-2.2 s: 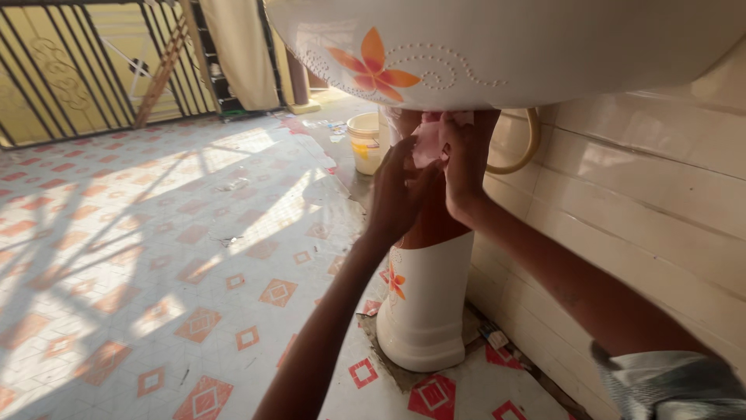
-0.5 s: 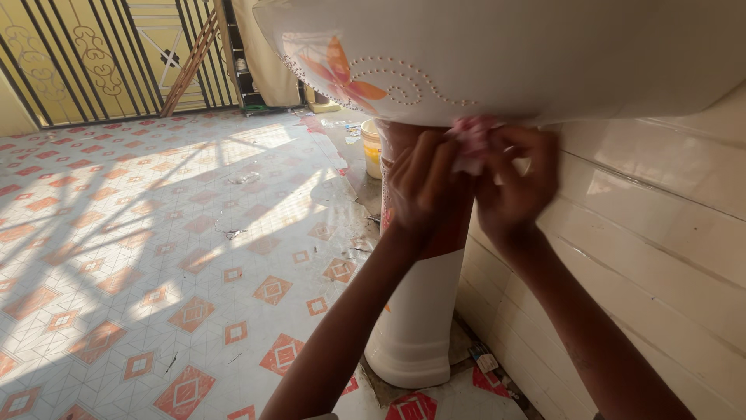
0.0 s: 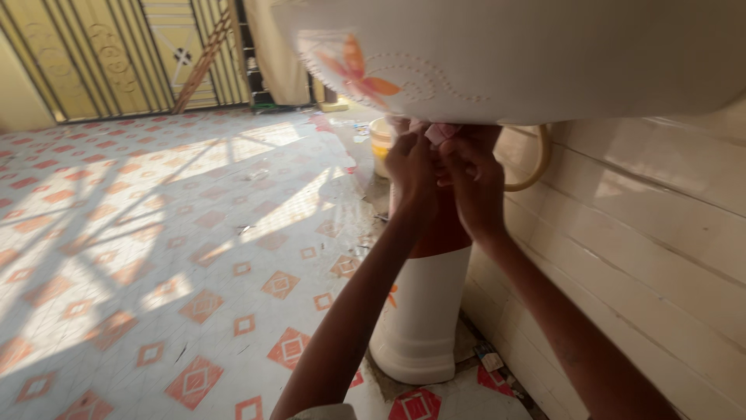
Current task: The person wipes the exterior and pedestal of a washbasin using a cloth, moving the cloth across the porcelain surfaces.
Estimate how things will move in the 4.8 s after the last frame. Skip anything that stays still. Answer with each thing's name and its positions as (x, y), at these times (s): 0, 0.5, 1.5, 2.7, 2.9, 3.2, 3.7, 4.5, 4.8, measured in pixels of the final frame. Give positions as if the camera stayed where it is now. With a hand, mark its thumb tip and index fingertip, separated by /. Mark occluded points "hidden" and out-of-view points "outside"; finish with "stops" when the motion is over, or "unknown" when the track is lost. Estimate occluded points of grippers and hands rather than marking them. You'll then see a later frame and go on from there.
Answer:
small pink cloth: (438, 132) (442, 108) (377, 32) (359, 100) (365, 104) (407, 124) (487, 135) (424, 122) (442, 126)
left hand: (425, 130)/(432, 141) (423, 112)/(441, 121) (367, 49)/(344, 16) (358, 112)/(359, 110) (364, 117)/(366, 117) (405, 127)/(406, 132) (469, 142)/(469, 138) (406, 117)/(404, 109) (414, 116)/(414, 110)
right hand: (444, 150)/(441, 142) (451, 124)/(446, 106) (389, 107)/(388, 30) (373, 150)/(352, 97) (385, 152)/(361, 106) (422, 154)/(399, 121) (470, 141)/(489, 125) (432, 129)/(438, 116) (443, 125)/(455, 117)

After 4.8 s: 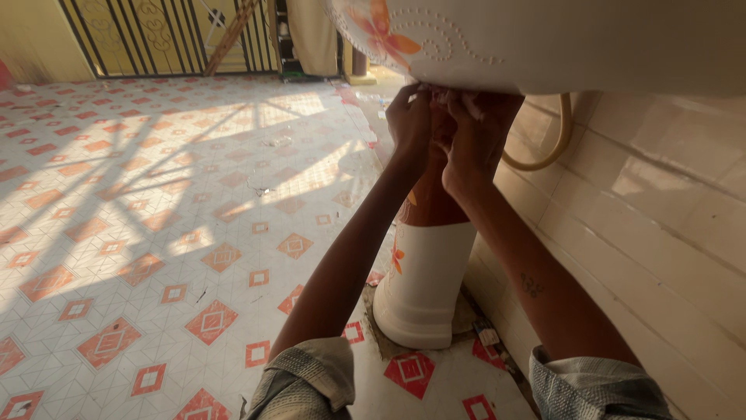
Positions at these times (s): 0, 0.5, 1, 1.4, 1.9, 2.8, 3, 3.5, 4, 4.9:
small pink cloth: (450, 99) (425, 74) (426, 83) (428, 85) (406, 59) (416, 64) (419, 39) (386, 27) (465, 26) (456, 45)
left hand: (425, 88)/(426, 82) (406, 56)/(408, 63) (411, 77)/(407, 71) (415, 72)/(414, 79) (386, 47)/(387, 48) (397, 47)/(396, 39) (394, 31)/(392, 18) (361, 20)/(367, 20) (435, 31)/(437, 23) (434, 50)/(435, 40)
right hand: (450, 96)/(462, 89) (429, 81)/(425, 77) (432, 89)/(426, 85) (435, 90)/(428, 80) (414, 77)/(404, 68) (422, 72)/(422, 66) (432, 65)/(427, 54) (398, 54)/(386, 46) (458, 37)/(463, 27) (442, 88)/(445, 59)

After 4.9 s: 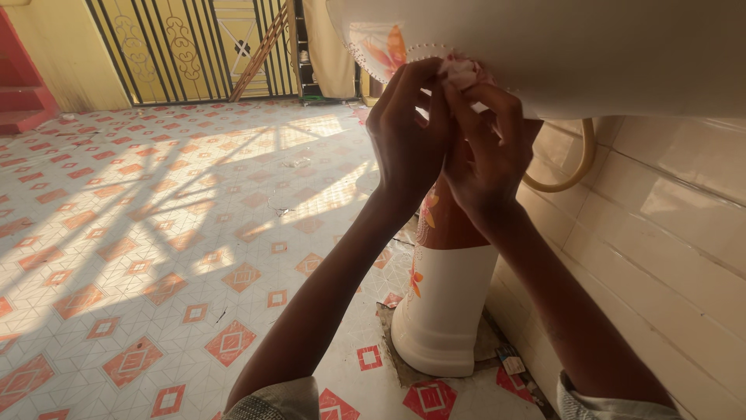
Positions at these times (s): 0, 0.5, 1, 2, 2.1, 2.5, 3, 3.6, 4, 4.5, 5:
small pink cloth: (462, 72) (414, 72) (465, 90) (511, 121) (509, 132) (505, 128) (526, 126) (532, 121) (520, 115) hidden hidden
left hand: (441, 78)/(442, 68) (399, 95)/(404, 75) (443, 104)/(449, 83) (512, 152)/(516, 122) (511, 148)/(509, 117) (485, 129)/(431, 103) (486, 135)/(442, 97) (489, 129)/(443, 99) (489, 143)/(440, 102) (461, 126)/(438, 112) (413, 148)/(394, 113)
right hand: (449, 113)/(450, 87) (411, 110)/(414, 76) (449, 114)/(458, 91) (503, 131)/(507, 125) (504, 129)/(506, 124) (510, 129)/(526, 112) (529, 132)/(545, 114) (532, 117)/(549, 109) (528, 120)/(542, 118) (467, 102)/(482, 112) (401, 125)/(411, 130)

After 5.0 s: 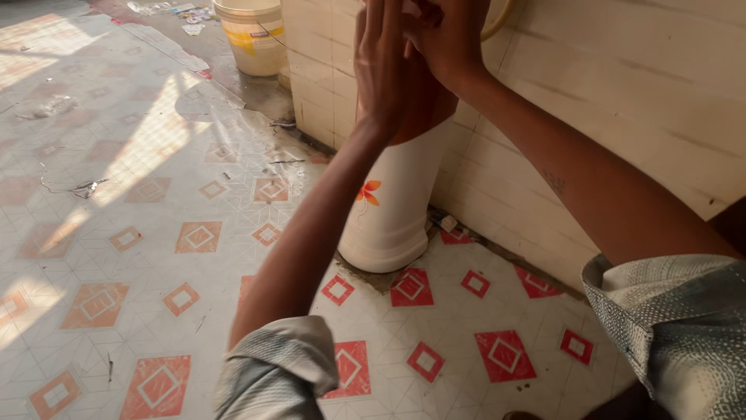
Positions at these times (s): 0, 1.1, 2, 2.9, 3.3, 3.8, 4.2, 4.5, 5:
small pink cloth: hidden hidden (416, 56) (432, 68) (405, 16) (363, 67) (384, 58) (380, 49) (482, 29)

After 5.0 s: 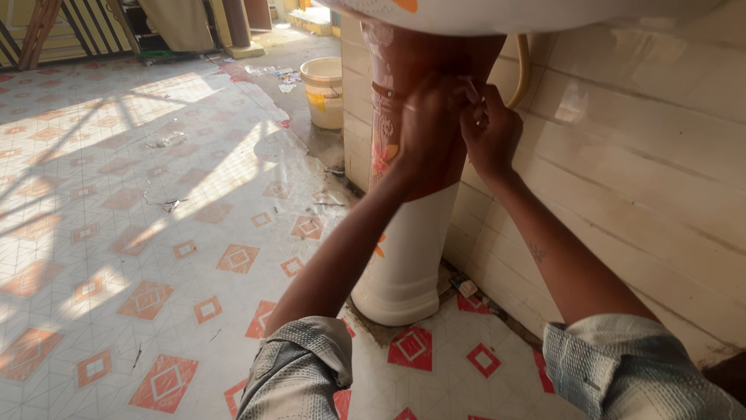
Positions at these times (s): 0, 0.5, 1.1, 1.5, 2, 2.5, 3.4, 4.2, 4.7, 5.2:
small pink cloth: (469, 91) (435, 42) (485, 58) (434, 45) (386, 34) (430, 57) (476, 68) (454, 98) (475, 104) (442, 119)
left hand: (460, 102)/(463, 94) (425, 42)/(418, 37) (485, 75)/(480, 72) (418, 43)/(429, 59) (375, 53)/(382, 45) (422, 113)/(440, 84) (403, 109)/(390, 63) (402, 115)/(395, 74) (409, 114)/(393, 83) (409, 113)/(391, 84)
right hand: (471, 97)/(470, 92) (439, 52)/(441, 36) (490, 57)/(491, 49) (426, 68)/(427, 65) (399, 45)/(403, 25) (446, 47)/(448, 35) (473, 73)/(467, 61) (459, 97)/(457, 88) (487, 91)/(482, 82) (459, 106)/(455, 97)

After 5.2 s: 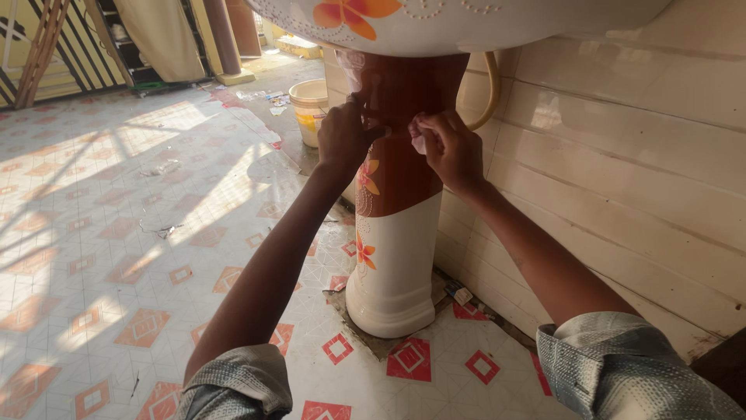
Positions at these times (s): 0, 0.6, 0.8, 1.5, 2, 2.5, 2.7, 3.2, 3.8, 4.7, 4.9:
small pink cloth: (418, 135) (381, 91) (365, 120) (359, 84) (369, 84) (321, 55) (338, 94) (352, 88) (357, 95) (334, 61) (353, 94)
left hand: (387, 131)/(368, 104) (377, 136)/(364, 94) (360, 134)/(350, 91) (357, 121)/(351, 98) (366, 103)/(352, 72) (328, 62)/(324, 74) (339, 88)/(328, 90) (347, 86)/(346, 90) (352, 94)/(348, 94) (335, 54)/(339, 74) (350, 79)/(351, 103)
right hand: (434, 122)/(429, 114) (380, 108)/(377, 93) (365, 129)/(364, 118) (362, 112)/(352, 88) (369, 107)/(355, 90) (374, 108)/(365, 93) (392, 106)/(383, 92) (395, 110)/(388, 95) (393, 119)/(387, 107) (400, 125)/(394, 111) (401, 125)/(393, 111)

